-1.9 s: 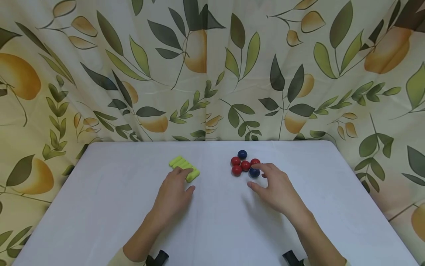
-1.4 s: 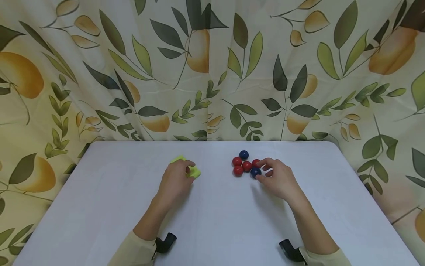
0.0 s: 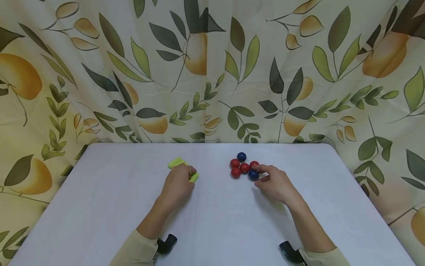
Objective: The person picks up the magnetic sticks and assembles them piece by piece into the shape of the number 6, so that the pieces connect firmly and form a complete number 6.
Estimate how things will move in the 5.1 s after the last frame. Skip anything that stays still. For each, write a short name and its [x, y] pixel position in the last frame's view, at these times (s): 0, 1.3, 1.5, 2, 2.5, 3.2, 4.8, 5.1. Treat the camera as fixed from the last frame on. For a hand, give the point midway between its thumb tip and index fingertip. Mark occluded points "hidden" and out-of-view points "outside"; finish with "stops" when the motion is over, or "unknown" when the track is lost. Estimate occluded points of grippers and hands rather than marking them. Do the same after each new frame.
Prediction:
lime green magnetic stick: [194, 178] [199, 184] [200, 184] [207, 186] [215, 189] [219, 192] [224, 194] [224, 193]
blue magnetic ball: [253, 175] [257, 182] [256, 182] [253, 183] [245, 187] [238, 191] stops
left hand: [201, 178] [203, 184] [205, 184] [214, 186] [224, 189] [229, 191] stops
right hand: [261, 176] [262, 181] [262, 181] [258, 182] [250, 187] [245, 190] [244, 192] unknown

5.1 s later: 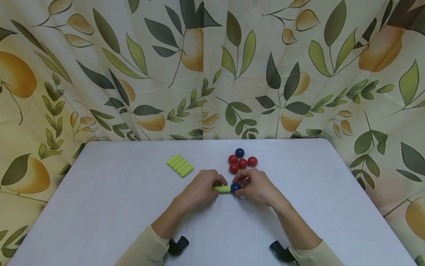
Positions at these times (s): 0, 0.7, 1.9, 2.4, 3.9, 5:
red magnetic ball: [234, 168] [234, 168] [234, 168] [234, 169] [219, 174] [207, 184]
left hand: [230, 189] [229, 188] [236, 169] [241, 168] [230, 174] [216, 185]

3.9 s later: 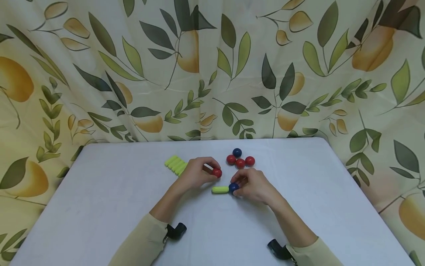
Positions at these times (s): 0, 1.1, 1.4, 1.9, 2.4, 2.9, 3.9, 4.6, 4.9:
red magnetic ball: [216, 174] [204, 184] [204, 186] [205, 187] stops
left hand: [227, 174] [213, 185] [213, 186] [215, 188] [216, 189] [216, 188] [215, 188] [205, 180] [196, 172]

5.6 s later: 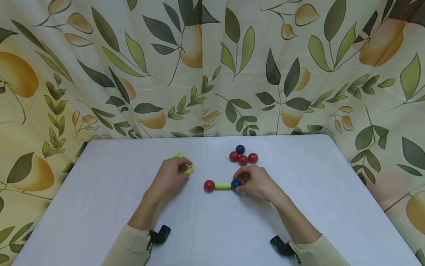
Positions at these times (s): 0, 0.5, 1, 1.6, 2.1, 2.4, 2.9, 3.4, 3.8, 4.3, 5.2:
lime green magnetic stick: [189, 171] [189, 173] [189, 173] [191, 173] [198, 177] [200, 192] [205, 199] [208, 200] stops
left hand: [198, 170] [199, 173] [200, 174] [200, 173] [208, 178] [209, 190] [214, 197] stops

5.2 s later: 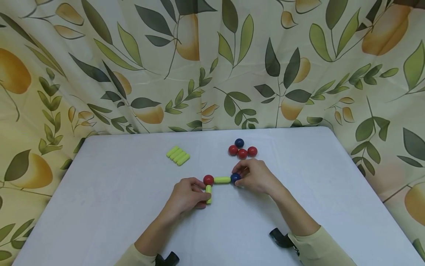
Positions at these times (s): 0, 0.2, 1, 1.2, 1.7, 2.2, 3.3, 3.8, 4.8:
left hand: [216, 193] [214, 192] [218, 179] stops
right hand: [241, 178] [241, 178] [242, 178] [241, 178] [241, 178] [242, 178] [263, 149] [258, 151] [261, 151]

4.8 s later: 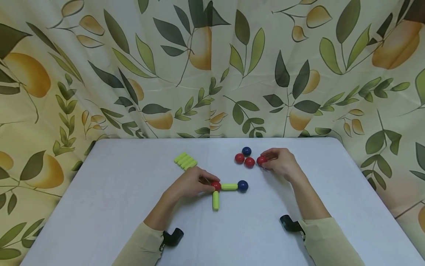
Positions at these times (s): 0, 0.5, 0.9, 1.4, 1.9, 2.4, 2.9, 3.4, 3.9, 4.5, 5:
red magnetic ball: [262, 161] [265, 165] [261, 169] [243, 187] [233, 205] [226, 214] [222, 215] [220, 216] [216, 216] stops
right hand: [269, 160] [272, 163] [267, 168] [250, 187] [239, 205] [232, 213] [229, 215] [228, 215] [228, 214] [237, 200] [250, 181]

